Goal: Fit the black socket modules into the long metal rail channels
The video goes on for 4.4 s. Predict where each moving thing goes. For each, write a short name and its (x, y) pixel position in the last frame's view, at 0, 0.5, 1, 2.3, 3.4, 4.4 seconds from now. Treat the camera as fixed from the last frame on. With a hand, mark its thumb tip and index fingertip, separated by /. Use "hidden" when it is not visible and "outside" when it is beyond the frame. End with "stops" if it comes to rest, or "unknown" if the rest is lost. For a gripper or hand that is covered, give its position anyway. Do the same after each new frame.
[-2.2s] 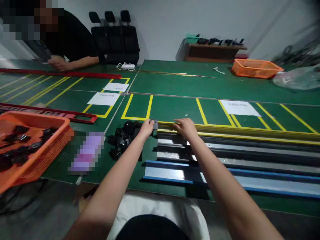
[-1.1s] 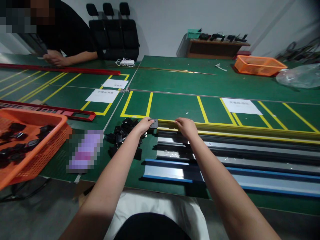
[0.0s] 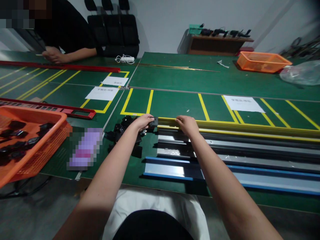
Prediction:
left hand: (154, 119)/(155, 119) (155, 120)/(156, 120) (158, 121)/(157, 120) (156, 123)/(154, 122) (158, 123)/(156, 124) (160, 123)/(157, 124)
right hand: (176, 120)/(176, 120) (176, 120)/(176, 120) (170, 119)/(172, 121) (185, 117)/(183, 118) (199, 121)/(198, 123) (197, 121)/(196, 122)

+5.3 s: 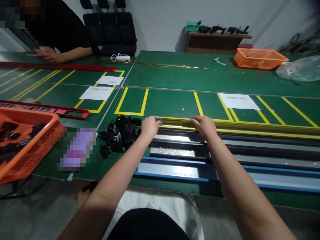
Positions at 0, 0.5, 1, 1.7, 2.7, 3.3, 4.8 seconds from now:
black socket module with grey face: (159, 122) (171, 122) (176, 123) (177, 123) (190, 123) (196, 122) hidden
left hand: (160, 122)/(155, 124) (171, 123)/(166, 125) (176, 123)/(171, 125) (177, 123)/(172, 125) (193, 124)/(186, 125) (196, 125)/(193, 125) (137, 117)/(136, 118)

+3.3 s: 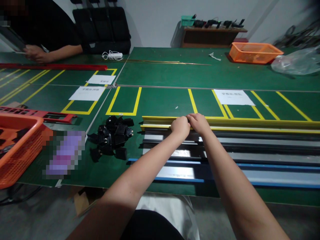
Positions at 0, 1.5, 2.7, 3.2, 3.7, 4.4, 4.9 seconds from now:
black socket module with grey face: hidden (126, 125) (135, 128) (133, 121) (134, 119) (137, 117) (139, 120)
left hand: (189, 123)/(186, 123) (126, 118)/(125, 119) (139, 134)/(135, 124) (136, 121)/(134, 118) unknown

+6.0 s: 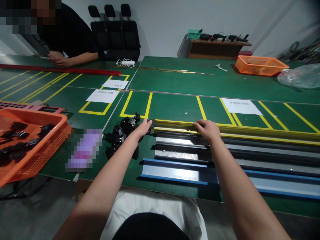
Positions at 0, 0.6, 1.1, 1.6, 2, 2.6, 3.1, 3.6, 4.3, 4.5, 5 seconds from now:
black socket module with grey face: (151, 124) (152, 124) (152, 124) (154, 123) (153, 123) (158, 124) (161, 124) (164, 125) (168, 125) (171, 125) (182, 126)
left hand: (152, 121)/(151, 122) (152, 121)/(151, 122) (153, 121)/(153, 123) (155, 121)/(153, 122) (152, 125)/(151, 128) (158, 125)/(156, 128) (160, 126)/(159, 128) (162, 125)/(160, 128) (167, 126)/(163, 129) (170, 126)/(167, 129) (180, 128)/(177, 131)
right hand: (195, 123)/(195, 124) (183, 122)/(185, 123) (170, 121)/(173, 123) (170, 121)/(173, 123) (203, 121)/(203, 121) (207, 121)/(207, 126) stops

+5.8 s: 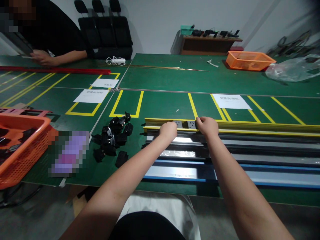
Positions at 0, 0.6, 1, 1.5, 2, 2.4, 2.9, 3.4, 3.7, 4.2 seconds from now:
black socket module with grey face: (178, 124) (185, 124) (192, 124) stops
black socket module with grey face: (122, 159) (122, 159) (122, 159) (122, 159) (121, 157) (126, 158) (130, 129) (141, 121) stops
left hand: (176, 127)/(173, 129) (183, 128)/(180, 130) (187, 129)/(187, 130) (176, 128)/(176, 123) (123, 159)/(121, 152) (130, 164)/(127, 152) (131, 126)/(129, 123) (140, 118)/(141, 118) stops
right hand: (197, 118)/(198, 124) (198, 117)/(198, 123) (199, 116)/(198, 123) (197, 117)/(198, 123) (194, 119)/(197, 122) (185, 120)/(184, 121) (169, 118)/(171, 122) (165, 119)/(170, 123) stops

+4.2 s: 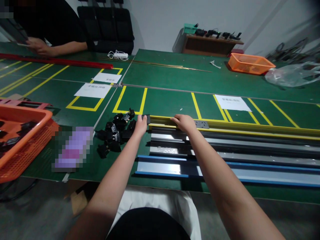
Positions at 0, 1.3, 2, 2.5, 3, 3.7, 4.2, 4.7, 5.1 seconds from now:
black socket module with grey face: (146, 119) (146, 120) (149, 120) (149, 120) (153, 120) (157, 121) (166, 121) (177, 122) (182, 123)
left hand: (145, 116)/(146, 116) (146, 117)/(146, 120) (150, 118)/(148, 119) (149, 121)/(147, 122) (153, 121)/(149, 123) (157, 122)/(153, 124) (168, 123)/(162, 125) (179, 124)/(172, 126) (185, 124)/(177, 126)
right hand: (171, 117)/(174, 121) (171, 118)/(175, 121) (171, 117)/(175, 121) (193, 115)/(192, 116) (201, 117)/(200, 120) stops

